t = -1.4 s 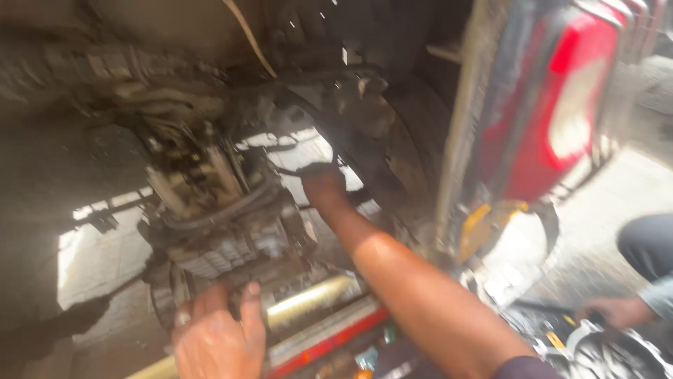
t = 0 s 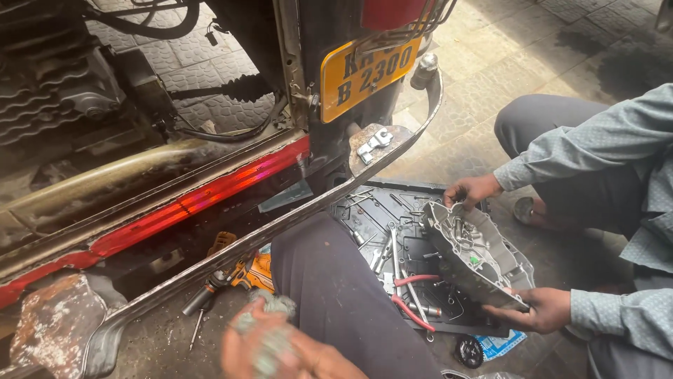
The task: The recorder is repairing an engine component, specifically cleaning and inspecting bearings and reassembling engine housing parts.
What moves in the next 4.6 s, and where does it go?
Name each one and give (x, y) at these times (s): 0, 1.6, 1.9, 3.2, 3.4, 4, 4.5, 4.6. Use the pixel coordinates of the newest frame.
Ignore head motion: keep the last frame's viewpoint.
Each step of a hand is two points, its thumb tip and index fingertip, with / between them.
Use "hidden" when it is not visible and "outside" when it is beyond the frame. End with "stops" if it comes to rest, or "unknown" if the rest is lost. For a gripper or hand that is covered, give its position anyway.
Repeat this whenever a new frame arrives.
grey-green cleaning rag: (269, 335) hidden (305, 332) (305, 378) (308, 374) outside (386, 363) (339, 371)
small steel bolt: hidden hidden (403, 244) (362, 363) (348, 378) (358, 362) (324, 359) hidden
right hand: (506, 287)/(489, 307) (425, 227)/(423, 223) (414, 251)/(415, 232) (366, 373)/(371, 316) outside/(363, 333) (375, 362)/(377, 314) (414, 373)/(414, 359) outside/(362, 361)

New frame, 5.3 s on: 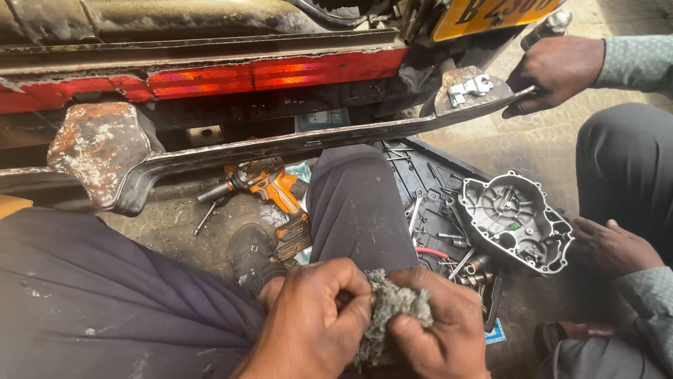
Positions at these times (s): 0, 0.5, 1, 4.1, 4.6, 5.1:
grey-green cleaning rag: (391, 311) (436, 310) (363, 324) hidden hidden (386, 337)
left hand: (365, 302)/(358, 304) (361, 324)/(357, 310) (328, 309)/(338, 298) unknown
right hand: (396, 317)/(391, 285) (437, 281)/(432, 266) (358, 328)/(356, 305) (426, 354)/(429, 347) (406, 354)/(404, 343) (462, 332)/(467, 320)

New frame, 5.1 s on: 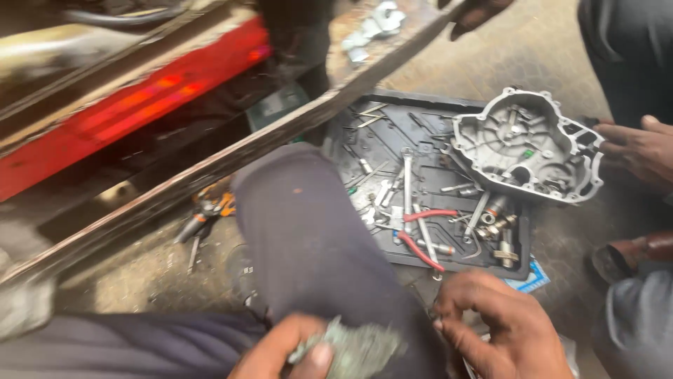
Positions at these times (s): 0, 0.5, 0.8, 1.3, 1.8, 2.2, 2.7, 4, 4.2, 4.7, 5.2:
grey-green cleaning rag: (357, 352) outside hidden hidden hidden hidden hidden hidden hidden hidden hidden
small steel bolt: hidden hidden hidden (281, 331) (254, 320) (259, 344) hidden hidden hidden hidden hidden
small dark metal spring: (435, 319) outside hidden hidden hidden hidden hidden hidden hidden hidden hidden
left hand: (329, 341)/(329, 333) outside unknown
right hand: (440, 328)/(442, 312) outside (436, 274)/(421, 246) (464, 49)/(456, 26) (356, 335)/(342, 324) (309, 354)/(307, 347) (473, 41)/(462, 18) outside outside outside outside

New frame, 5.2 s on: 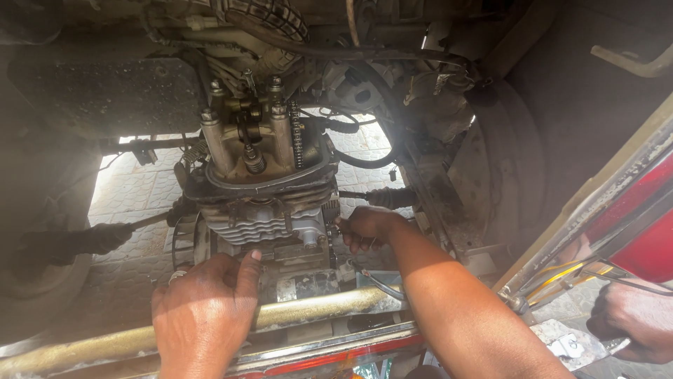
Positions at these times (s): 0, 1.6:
right hand: (336, 219)/(352, 243) (351, 241)/(355, 246)

